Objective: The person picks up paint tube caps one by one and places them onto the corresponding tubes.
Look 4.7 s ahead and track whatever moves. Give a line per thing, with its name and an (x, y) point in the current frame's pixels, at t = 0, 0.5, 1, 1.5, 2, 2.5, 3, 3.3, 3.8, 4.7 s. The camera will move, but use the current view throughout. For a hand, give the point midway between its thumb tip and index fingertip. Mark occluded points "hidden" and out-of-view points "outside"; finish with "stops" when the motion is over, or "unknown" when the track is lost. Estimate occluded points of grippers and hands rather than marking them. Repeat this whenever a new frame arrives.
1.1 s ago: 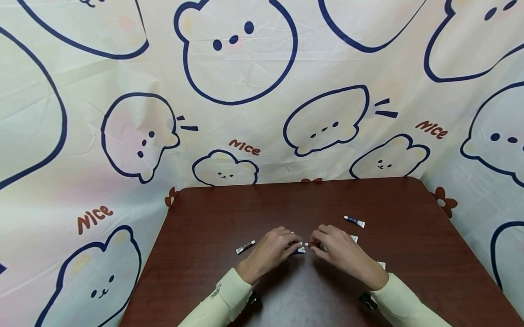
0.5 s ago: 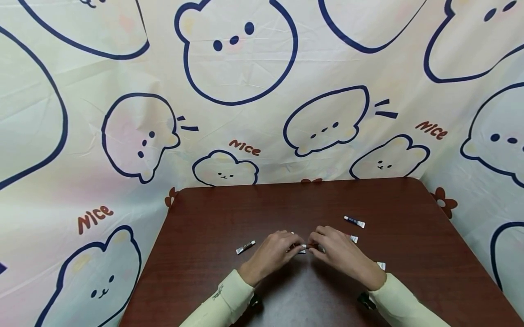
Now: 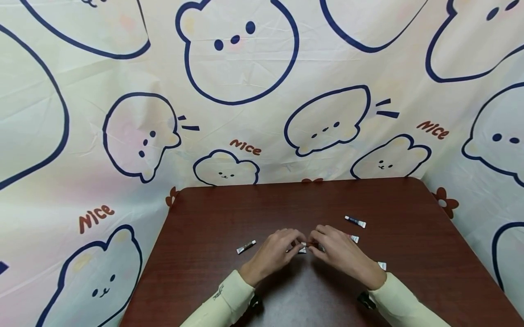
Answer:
small white tube cap: (304, 243) (305, 243) (304, 243) (304, 242) (305, 243) (303, 243) (304, 243) (304, 244) (306, 245) (316, 247)
reddish-brown paint tube: (313, 244) (313, 243) (313, 243) (313, 242) (313, 243) (313, 243) (313, 244) (313, 244) (314, 246) (322, 250)
left hand: (300, 244) (300, 244) (300, 244) (300, 243) (301, 242) (300, 244) (300, 244) (300, 244) (300, 246) (282, 235)
right hand: (305, 247) (305, 246) (305, 246) (305, 246) (305, 246) (305, 246) (305, 246) (305, 248) (306, 248) (317, 252)

